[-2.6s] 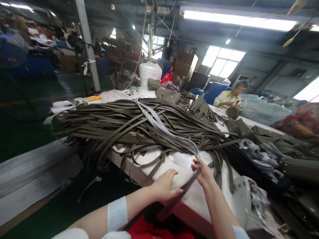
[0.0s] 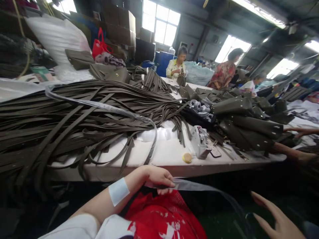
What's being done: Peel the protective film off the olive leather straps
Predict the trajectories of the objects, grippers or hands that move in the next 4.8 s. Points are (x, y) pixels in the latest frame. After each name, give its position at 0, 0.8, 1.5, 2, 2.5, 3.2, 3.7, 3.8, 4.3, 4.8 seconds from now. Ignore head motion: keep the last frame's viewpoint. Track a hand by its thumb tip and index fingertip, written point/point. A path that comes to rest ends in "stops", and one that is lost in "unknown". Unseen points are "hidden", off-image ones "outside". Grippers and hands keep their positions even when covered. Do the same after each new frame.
olive strap in clear plastic sleeve: (199, 187) (185, 189) (181, 150) (208, 165) (178, 165) (186, 159) (194, 167) (191, 170) (179, 157) (179, 155)
left hand: (177, 186)/(171, 195) (190, 186)/(185, 197) (178, 126)/(180, 125) (195, 178)/(188, 190) (173, 146)/(176, 147) (188, 147)/(193, 152) (190, 167)/(188, 183) (190, 163)/(193, 181) (188, 165)/(182, 163) (178, 146)/(183, 150)

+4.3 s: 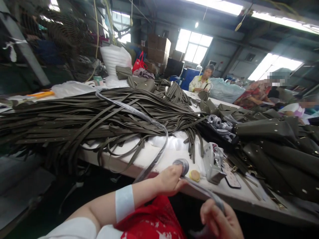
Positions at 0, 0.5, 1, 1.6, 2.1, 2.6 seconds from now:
olive strap in clear plastic sleeve: (183, 169) (183, 167) (196, 192) (191, 176) (183, 198) (185, 196)
left hand: (190, 180)/(185, 177) (182, 156)/(188, 163) (198, 197)/(187, 205) (192, 175)/(191, 179) (192, 185)/(194, 186) (186, 177)/(187, 184)
right hand: (208, 202)/(199, 212) (182, 194)/(179, 197) (208, 189)/(206, 191) (198, 180)/(188, 185) (185, 191)/(181, 188) (186, 195)/(182, 191)

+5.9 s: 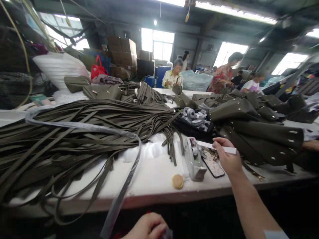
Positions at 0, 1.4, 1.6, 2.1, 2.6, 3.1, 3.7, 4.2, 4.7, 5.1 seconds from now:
olive strap in clear plastic sleeve: (167, 234) outside outside outside outside outside outside outside outside outside
white paper strip: (217, 147) outside outside outside outside (155, 228) (156, 227) (157, 228) outside outside
white paper strip: hidden hidden hidden hidden outside outside (167, 202) (173, 166) stops
left hand: (167, 227)/(167, 234) (150, 231)/outside (151, 231)/outside (152, 230)/outside outside outside outside outside outside outside
right hand: (214, 144)/(212, 141) outside outside outside (167, 234)/outside outside outside (167, 193)/(168, 180) outside outside

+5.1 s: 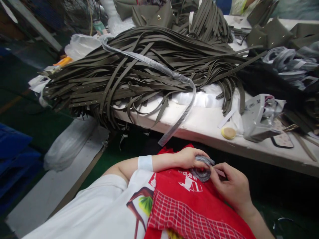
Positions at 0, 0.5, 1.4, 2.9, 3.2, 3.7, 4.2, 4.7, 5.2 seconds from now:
olive strap in clear plastic sleeve: (202, 168) (203, 171) (207, 171) (213, 163) (221, 151) (218, 151) (220, 146) (213, 139) (213, 138)
white paper strip: (215, 170) (211, 159) (212, 157) (217, 158) (217, 153) (214, 154) (216, 150) (211, 142) (209, 139)
left hand: (209, 169)/(210, 161) (210, 166)/(208, 167) (211, 162)/(207, 167) (225, 155)/(217, 155) (225, 154)/(215, 148) (221, 156)/(214, 149) (223, 151)/(214, 145) (214, 142)/(210, 138) (212, 137)/(209, 137)
right hand: (211, 169)/(213, 173) (213, 159)/(213, 164) (214, 157)/(210, 162) (225, 167)/(216, 156) (281, 139)/(280, 133) (283, 129)/(277, 132) (266, 136)/(264, 141) (221, 144)/(220, 151) (213, 144)/(211, 149)

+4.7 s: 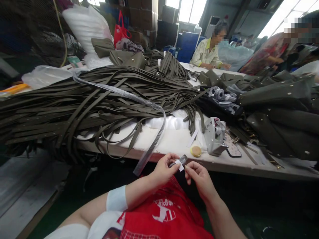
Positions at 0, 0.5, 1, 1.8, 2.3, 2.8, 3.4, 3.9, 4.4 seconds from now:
olive strap in clear plastic sleeve: (179, 162) (179, 161) (184, 169) (172, 186) (179, 172) (224, 94) hidden hidden hidden
olive strap in clear plastic sleeve: (137, 99) (137, 99) (137, 99) (137, 99) (137, 99) (137, 99) (147, 111) (187, 189) (208, 186)
white paper strip: (179, 165) (177, 162) (184, 173) (172, 185) hidden hidden hidden hidden hidden
left hand: (181, 165)/(179, 160) (179, 160)/(178, 160) (179, 164)/(185, 166) (176, 172)/(173, 169) (173, 163)/(174, 163) (175, 167)/(174, 166) (166, 169)/(167, 170) (157, 184)/(160, 187) (172, 192)/(163, 200)
right hand: (185, 166)/(187, 173) (180, 167)/(181, 172) (177, 168)/(179, 174) (174, 191)/(171, 185) (180, 174)/(181, 170) (214, 110)/(214, 109) (175, 136)/(167, 141) unknown

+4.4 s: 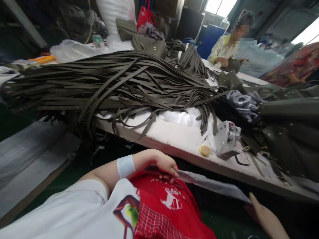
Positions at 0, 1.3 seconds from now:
olive strap in clear plastic sleeve: (212, 185) (186, 175)
left hand: (181, 181)/(171, 186) (188, 176)/(181, 184)
right hand: (237, 187)/(237, 195) (187, 178)/(183, 175)

